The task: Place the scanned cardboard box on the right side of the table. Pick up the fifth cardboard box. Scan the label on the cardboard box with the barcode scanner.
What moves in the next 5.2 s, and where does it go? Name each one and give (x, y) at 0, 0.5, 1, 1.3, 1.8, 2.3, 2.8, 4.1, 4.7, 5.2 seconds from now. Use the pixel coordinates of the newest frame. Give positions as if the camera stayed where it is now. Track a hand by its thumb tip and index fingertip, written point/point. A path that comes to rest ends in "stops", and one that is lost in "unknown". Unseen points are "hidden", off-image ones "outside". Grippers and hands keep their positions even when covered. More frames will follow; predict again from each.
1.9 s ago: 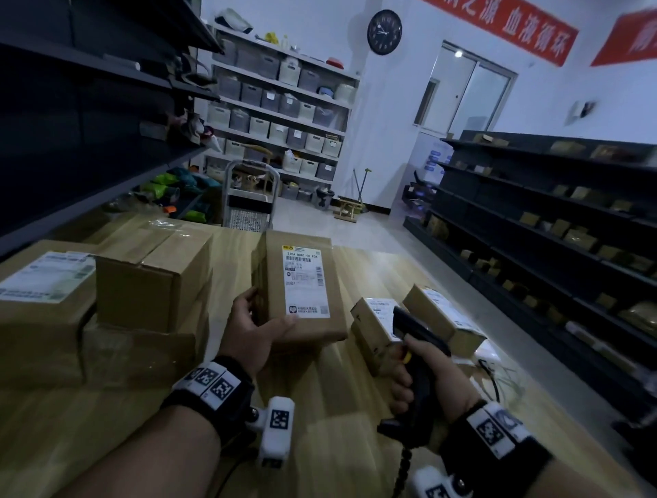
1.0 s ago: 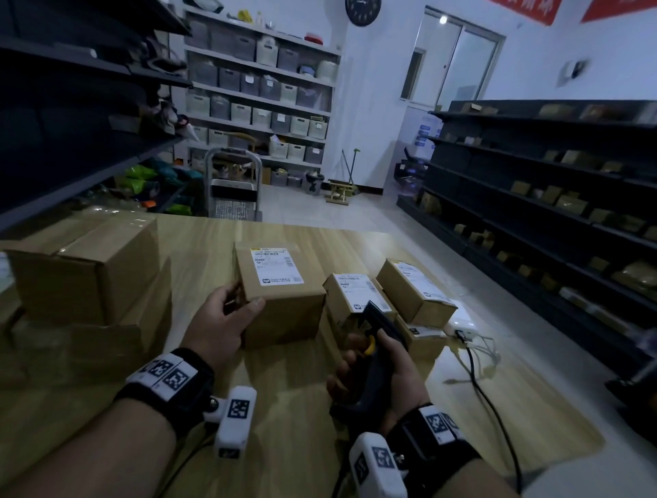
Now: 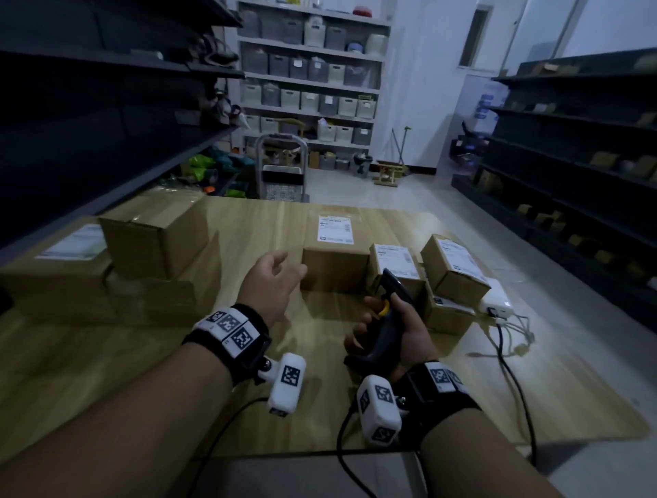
black handheld barcode scanner: (388, 320) (387, 323) (388, 322) (389, 322) (387, 324) (386, 324) (393, 321) (387, 298) (394, 296) (386, 286)
small narrow cardboard box with white label: (156, 233) (156, 233) (191, 222) (266, 261) (311, 309) (310, 311) (303, 286) (289, 281) stops
left hand: (300, 261)/(283, 248) (234, 216)/(211, 182) (189, 216)/(172, 193) (230, 238)/(220, 236) (285, 292)/(277, 270) (334, 310)/(283, 282) (299, 292)/(251, 270) (284, 306)/(267, 274) stops
right hand: (387, 294)/(364, 302) (390, 296)/(368, 305) (389, 295)/(368, 306) (387, 295)/(368, 306) (385, 295)/(362, 304) (384, 297)/(356, 302) (394, 294)/(373, 305) (350, 295)/(361, 307) (359, 298)/(375, 313) (356, 305)/(366, 309)

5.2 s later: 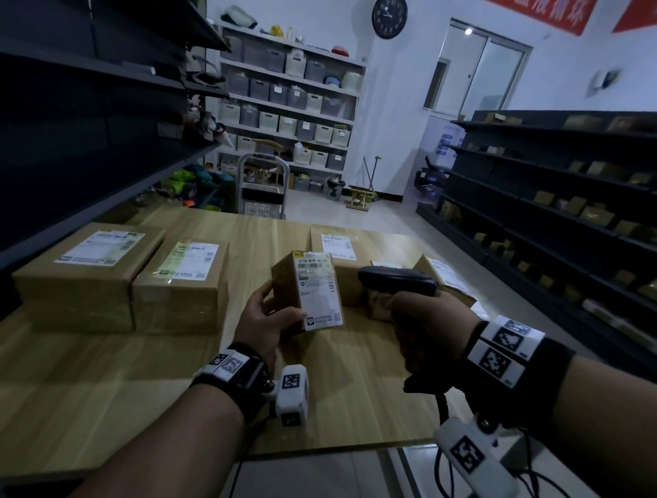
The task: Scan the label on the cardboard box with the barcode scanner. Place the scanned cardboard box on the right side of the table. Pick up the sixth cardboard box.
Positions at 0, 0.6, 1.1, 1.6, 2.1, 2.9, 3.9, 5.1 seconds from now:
black handheld barcode scanner: (411, 293) (420, 344) (427, 348) (425, 343) (420, 344) (418, 346) stops
small narrow cardboard box with white label: (307, 292) (308, 291) (308, 288) (353, 232) stops
glossy taped cardboard box with label: (182, 284) (182, 284) (182, 284) (182, 284) (182, 284) (210, 275) (314, 299) (304, 294)
left hand: (306, 312)/(279, 281) (302, 313)/(287, 287) (292, 309)/(279, 289) (341, 222)/(336, 229) (323, 211)/(308, 235) (244, 278)/(202, 280) (318, 305)/(281, 284) (290, 301)/(268, 294)
right hand: (385, 309)/(392, 313) (418, 309)/(400, 330) (440, 316)/(399, 323) (441, 317)/(399, 321) (439, 316)/(397, 323) (435, 315)/(397, 322) (420, 314)/(394, 333) (414, 319)/(405, 343)

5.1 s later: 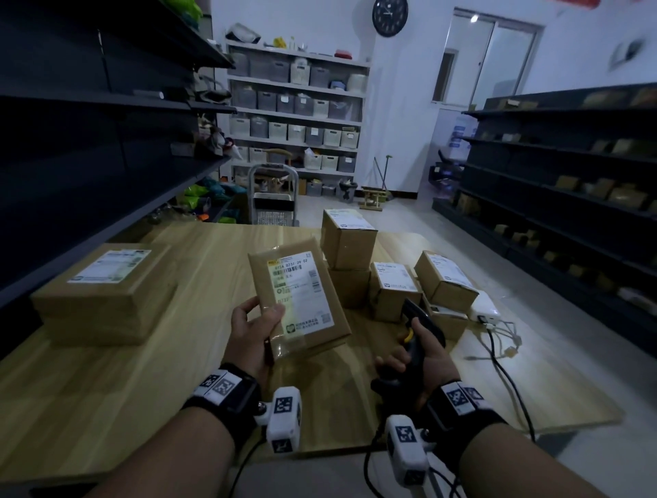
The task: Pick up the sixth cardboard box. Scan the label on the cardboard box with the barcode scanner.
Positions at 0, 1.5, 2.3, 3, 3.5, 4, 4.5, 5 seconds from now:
black handheld barcode scanner: (416, 349) (390, 277) (388, 275) (383, 278) (389, 275) (382, 342) (378, 337) (377, 336)
glossy taped cardboard box with label: (299, 299) (299, 296) (301, 295) (300, 295) (301, 296) (302, 297) (296, 298) (268, 275)
left hand: (284, 306)/(265, 301) (294, 306)/(254, 296) (291, 306)/(255, 295) (294, 308)/(255, 296) (285, 306)/(257, 298) (290, 307)/(262, 296) (284, 305)/(258, 305) (252, 249)/(245, 276)
right hand: (410, 317)/(401, 342) (363, 302)/(369, 302) (364, 300)/(369, 305) (359, 303)/(370, 311) (360, 293)/(361, 306) (376, 309)/(361, 323) stops

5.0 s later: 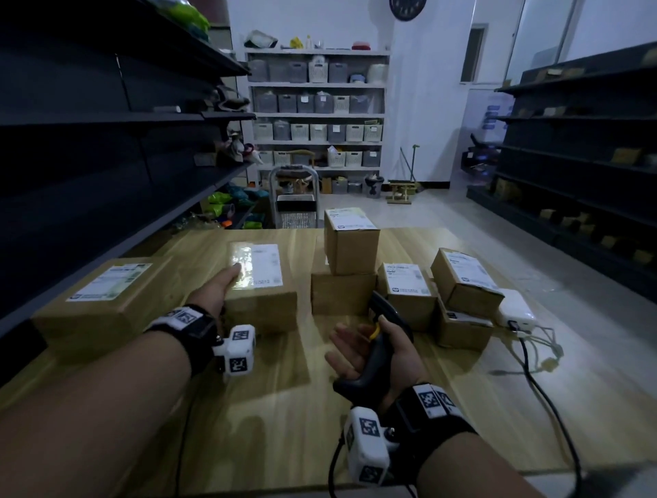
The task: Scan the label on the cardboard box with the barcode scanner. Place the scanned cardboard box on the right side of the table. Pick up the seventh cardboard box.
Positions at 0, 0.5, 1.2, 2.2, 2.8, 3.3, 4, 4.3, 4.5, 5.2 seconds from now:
black handheld barcode scanner: (378, 351) (376, 351) (379, 358) (363, 368) (259, 355) (266, 320) (235, 297) (243, 290) (239, 291) (258, 306)
glossy taped cardboard box with label: (261, 285) (280, 289) (270, 298) stops
large cardboard box with white label: (105, 304) (105, 304) (110, 296) (183, 360) (164, 343) (182, 331) (166, 329) stops
left hand: (244, 259)/(243, 286) (261, 259)/(257, 288) (164, 299)/(133, 293) (148, 328)/(127, 321) (120, 369)/(118, 353) (154, 382)/(104, 336) (154, 381)/(94, 337) (155, 382)/(95, 339) (154, 382)/(94, 343) (155, 383)/(95, 345)
right hand: (373, 317)/(358, 331) (371, 315)/(355, 330) (379, 322)/(362, 336) (345, 343)/(335, 361) (223, 344)/(230, 347) (235, 342)/(240, 335) (202, 341)/(215, 334) (206, 335)/(220, 330) (202, 340)/(215, 340) (222, 351)/(237, 346)

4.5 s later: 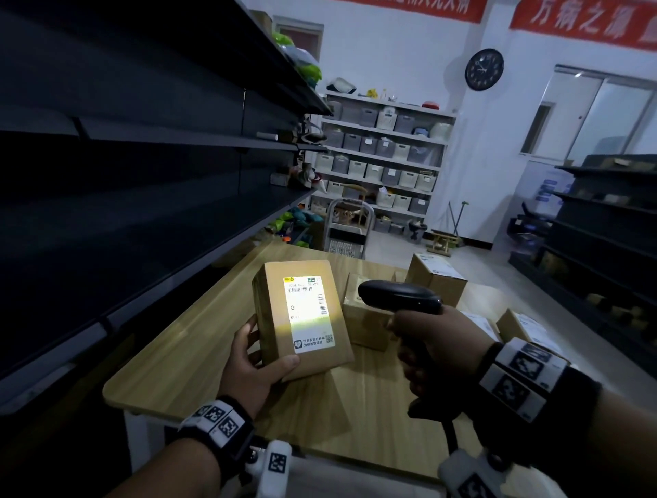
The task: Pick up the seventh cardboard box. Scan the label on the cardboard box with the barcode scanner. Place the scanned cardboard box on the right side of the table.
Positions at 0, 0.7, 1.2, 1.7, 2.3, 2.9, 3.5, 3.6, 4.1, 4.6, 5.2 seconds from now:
black handheld barcode scanner: (413, 305) (419, 318) (444, 349) (410, 382) (418, 381) (418, 381) (420, 383) (421, 383) (463, 386) (587, 419) (637, 455)
large cardboard box with white label: (303, 318) (304, 319) (306, 319) (312, 323) (329, 289) (383, 276) stops
left hand: (294, 357)/(254, 316) (293, 357)/(257, 318) (296, 355)/(261, 317) (291, 347)/(270, 321) (305, 296)/(304, 299) (363, 248)/(352, 266) (337, 281)/(327, 300) (339, 299)/(334, 318) (410, 376)/(406, 382) (530, 427)/(529, 428) (542, 422)/(536, 425)
right hand: (384, 331)/(387, 334) (392, 342)/(397, 342) (427, 323)/(411, 342) (407, 353)/(382, 358) (424, 351)/(398, 357) (423, 351)/(412, 370) (424, 351)/(413, 373) (425, 353)/(413, 372) (467, 351)/(449, 377) (583, 382)/(560, 403) (636, 423)/(649, 459)

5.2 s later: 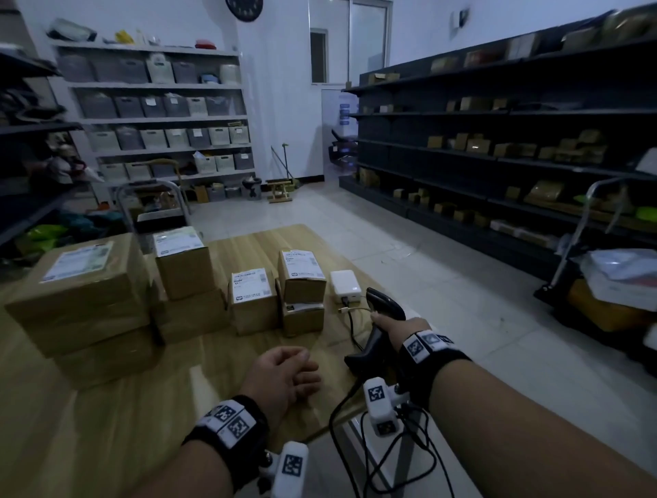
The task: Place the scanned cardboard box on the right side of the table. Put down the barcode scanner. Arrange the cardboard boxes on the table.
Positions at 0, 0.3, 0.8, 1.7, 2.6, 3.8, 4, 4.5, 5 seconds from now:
large cardboard box with white label: (82, 293) (82, 293) (82, 293) (82, 293) (71, 289) outside outside stops
left hand: (306, 352)/(307, 355) (285, 343)/(292, 347) (285, 346)/(291, 347) (63, 357)/(36, 371) outside/(30, 298) outside outside outside outside/(50, 346)
right hand: (370, 310)/(387, 330) (375, 321)/(396, 330) (388, 313)/(398, 326) (210, 284)/(209, 299) (110, 242)/(104, 288) outside outside (128, 301)/(104, 328) (147, 289)/(131, 327)

